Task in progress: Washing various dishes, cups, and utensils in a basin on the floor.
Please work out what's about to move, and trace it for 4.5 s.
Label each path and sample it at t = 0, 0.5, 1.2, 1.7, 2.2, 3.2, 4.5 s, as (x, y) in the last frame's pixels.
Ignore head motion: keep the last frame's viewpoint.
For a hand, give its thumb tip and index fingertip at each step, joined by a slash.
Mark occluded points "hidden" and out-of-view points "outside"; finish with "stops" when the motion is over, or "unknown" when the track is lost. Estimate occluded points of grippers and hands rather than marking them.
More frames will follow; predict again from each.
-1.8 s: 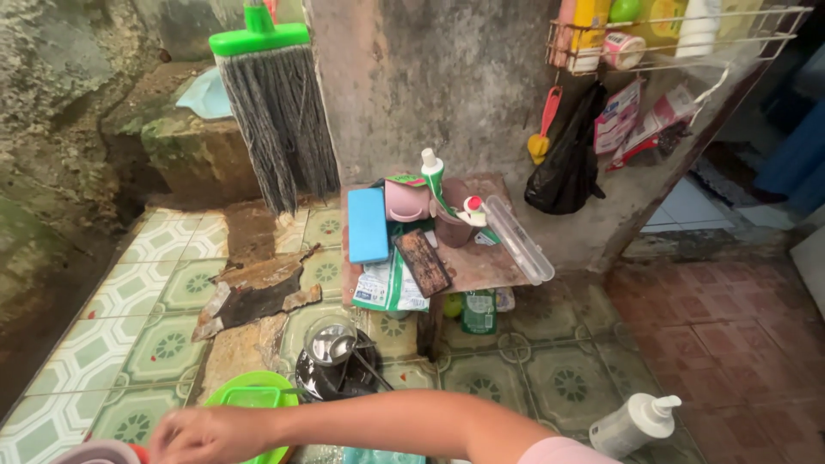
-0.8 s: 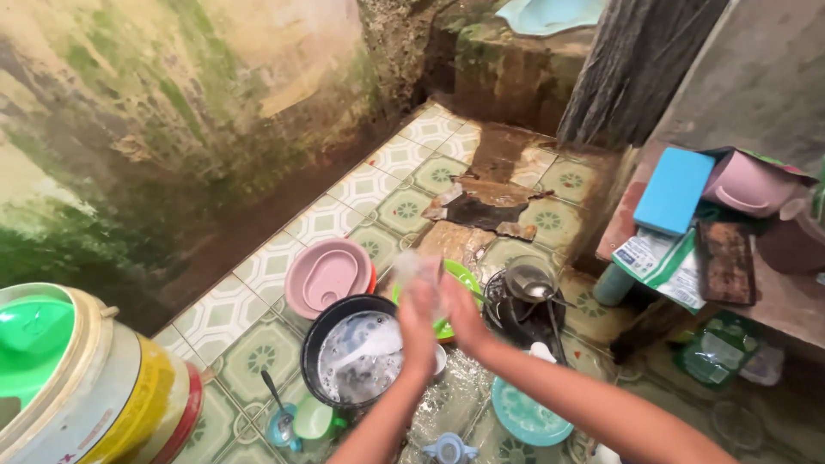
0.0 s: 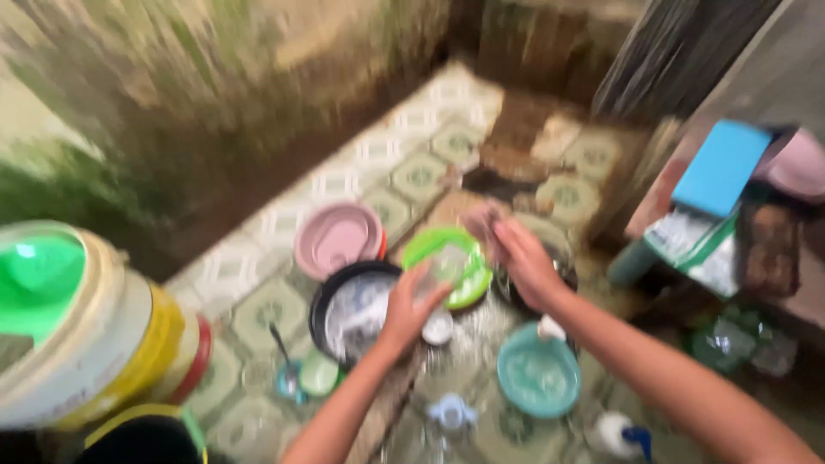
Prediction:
small clear baby bottle: (445, 268) (407, 279) (408, 308) (421, 323) (412, 299) (431, 294) hidden
pink washing cloth: (482, 222) (429, 258) (430, 308) (418, 318) (401, 296) (424, 289) hidden
left hand: (447, 285)/(429, 257) (406, 274)/(395, 268) (391, 281)/(394, 288) (403, 289)/(408, 294) (389, 271)/(400, 277) (411, 269)/(410, 273) unknown
right hand: (492, 229)/(477, 222) (447, 306)/(434, 269) (469, 319)/(433, 312) (452, 336)/(453, 332) (445, 324)/(420, 308) (445, 319)/(426, 301) unknown

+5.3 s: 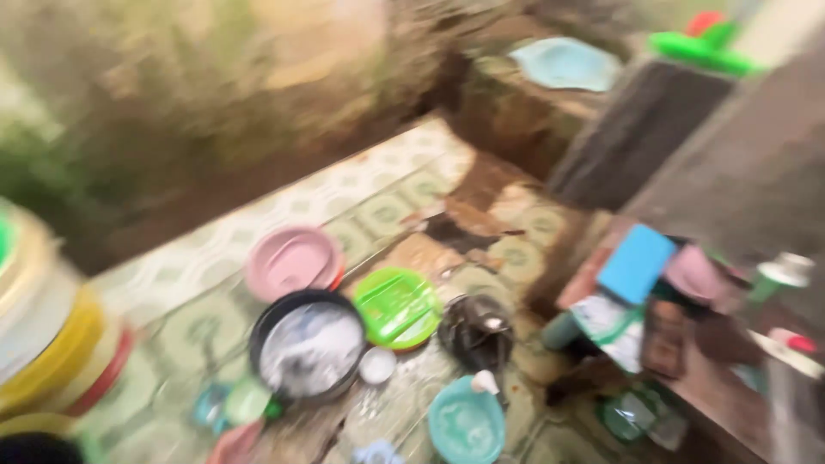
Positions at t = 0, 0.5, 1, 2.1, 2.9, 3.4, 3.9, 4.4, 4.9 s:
small clear baby bottle: hidden (255, 454) (250, 430) (229, 408) (244, 426) (260, 433) hidden hidden hidden
clear silicone bottle nipple: hidden hidden hidden hidden hidden hidden hidden (286, 381) (270, 392)
left hand: outside/(251, 426) outside/(251, 435) (241, 441)/(232, 411) (214, 409)/(230, 391) (230, 411)/(237, 414) (274, 450)/(260, 419) (273, 461)/(254, 423) (268, 387)/(277, 383) (262, 393)/(273, 389)

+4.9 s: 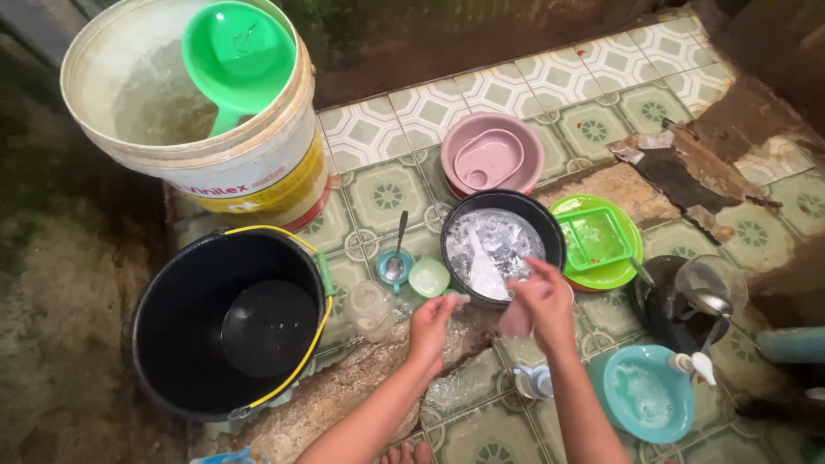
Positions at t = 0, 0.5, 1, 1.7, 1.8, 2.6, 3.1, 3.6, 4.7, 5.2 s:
pink washing cloth: (517, 313) (459, 264) (457, 267) (461, 287) (462, 281) (472, 291) (511, 310) (516, 325) (454, 287) (449, 305)
clear silicone bottle nipple: (459, 299) (445, 288) (431, 277) (450, 291) (449, 293) (466, 306) (492, 320) (495, 331) hidden (442, 301)
left hand: (452, 296)/(461, 297) (443, 273)/(464, 275) (427, 273)/(437, 272) (453, 297)/(460, 295) (455, 300)/(459, 297) (463, 312)/(460, 306) (478, 328)/(478, 319) (484, 336)/(486, 325) (457, 306)/(455, 281) (444, 298)/(443, 270)
right hand: (501, 289)/(515, 263) (449, 266)/(449, 254) (472, 271)/(451, 285) (458, 282)/(449, 278) (462, 274)/(454, 282) (496, 281)/(456, 287) (502, 340)/(494, 320) (507, 342)/(494, 326) (463, 315)/(451, 282) (449, 317)/(443, 308)

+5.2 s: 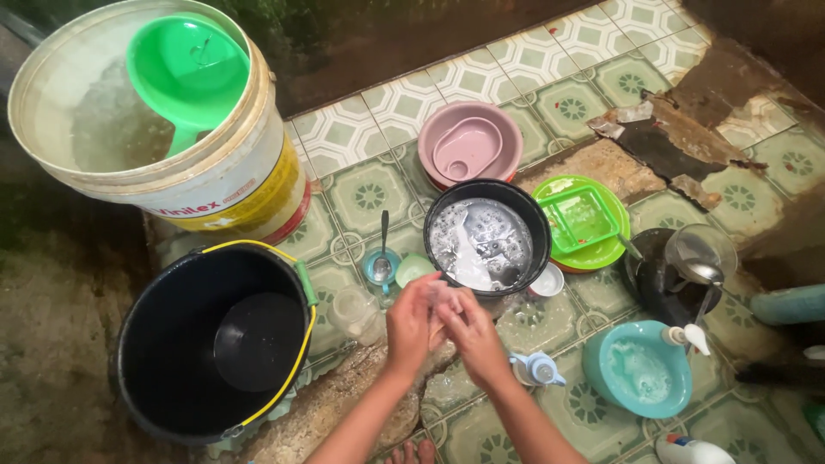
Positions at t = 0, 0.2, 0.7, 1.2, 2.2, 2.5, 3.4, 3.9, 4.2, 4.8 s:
pink washing cloth: (440, 296) (422, 310) (433, 318) (431, 312) (426, 298) (439, 322) (428, 325) (481, 345) (518, 359) (584, 383)
clear silicone bottle nipple: (432, 293) hidden hidden hidden hidden hidden hidden (437, 328) hidden hidden
left hand: (433, 290)/(430, 262) (406, 277)/(409, 264) (405, 272)/(419, 280) (417, 280)/(420, 300) (410, 276)/(437, 280) (412, 278)/(433, 297) (413, 288)/(424, 308) (429, 326)/(440, 331) (432, 333)/(435, 333) (529, 373)/(531, 367)
right hand: (441, 308)/(435, 299) (426, 325)/(420, 307) (442, 326)/(431, 307) (434, 341)/(424, 321) (430, 318)/(428, 298) (436, 336)/(430, 322) (433, 359)/(421, 326) (447, 327)/(447, 318) (466, 326)/(465, 313) (565, 386)/(565, 356)

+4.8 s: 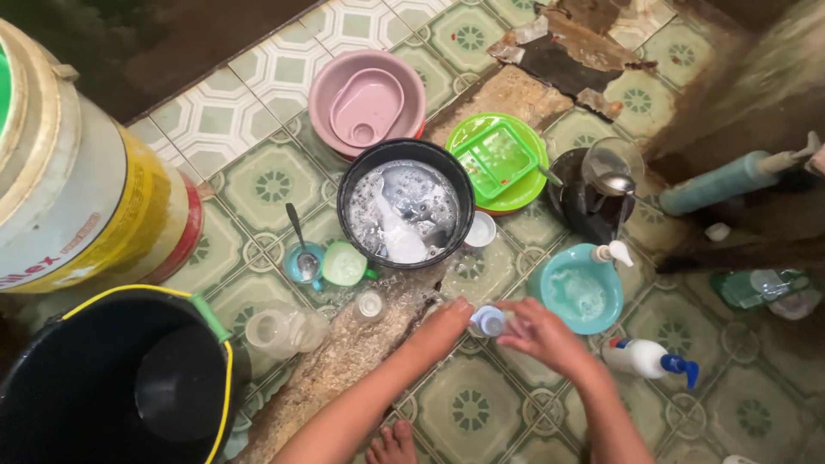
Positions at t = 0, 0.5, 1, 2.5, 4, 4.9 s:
pink washing cloth: (518, 327) (515, 317) (512, 307) (464, 276) (421, 297) (422, 323)
blue bottle screw ring: (489, 322) (482, 316) (488, 301) (443, 271) (399, 302) hidden
baby bottle with blue handles: (480, 326) (475, 322) (488, 318) (503, 337) stops
left hand: (468, 323)/(470, 317) (470, 322)/(473, 318) (485, 304)/(488, 298) (443, 283)/(436, 273) (418, 303)/(408, 287) (421, 296)/(420, 286)
right hand: (501, 335)/(498, 305) (486, 328)/(487, 314) (504, 312)/(505, 296) (466, 245)/(445, 258) (423, 316)/(407, 306) (425, 309)/(412, 299)

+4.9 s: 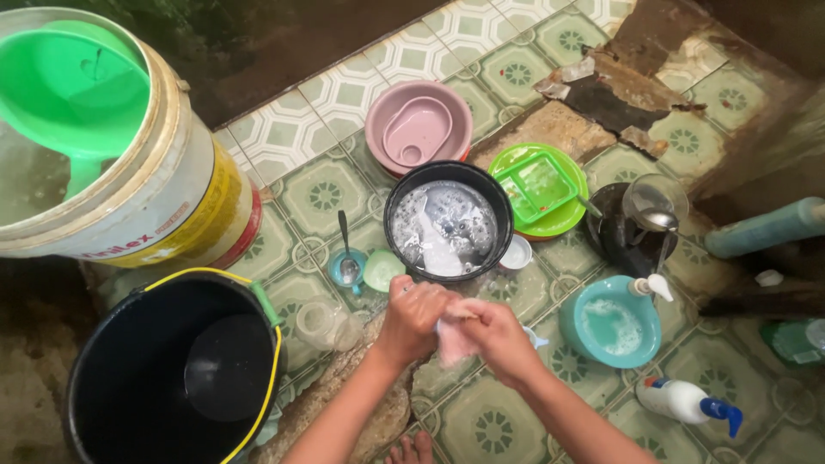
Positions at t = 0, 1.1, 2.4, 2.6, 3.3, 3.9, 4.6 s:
pink washing cloth: (455, 338) (464, 325) (457, 353) (466, 337) (476, 347) (483, 355) (464, 296)
blue bottle screw ring: hidden (437, 295) (443, 306) (447, 299) (444, 326) (436, 315) (452, 333)
clear silicone spout teat: hidden hidden (442, 305) (447, 296) (457, 307) (465, 315) (460, 305)
left hand: (456, 310)/(456, 300) (419, 279)/(440, 283) (431, 310)/(447, 292) (457, 307)/(448, 280) (449, 339)/(452, 296) (456, 321)/(456, 309) (467, 318)/(470, 309)
right hand: (459, 325)/(447, 314) (452, 318)/(457, 293) (461, 319)/(455, 300) (466, 315)/(473, 287) (448, 332)/(450, 317) (485, 309)/(467, 310) (470, 313)/(462, 281)

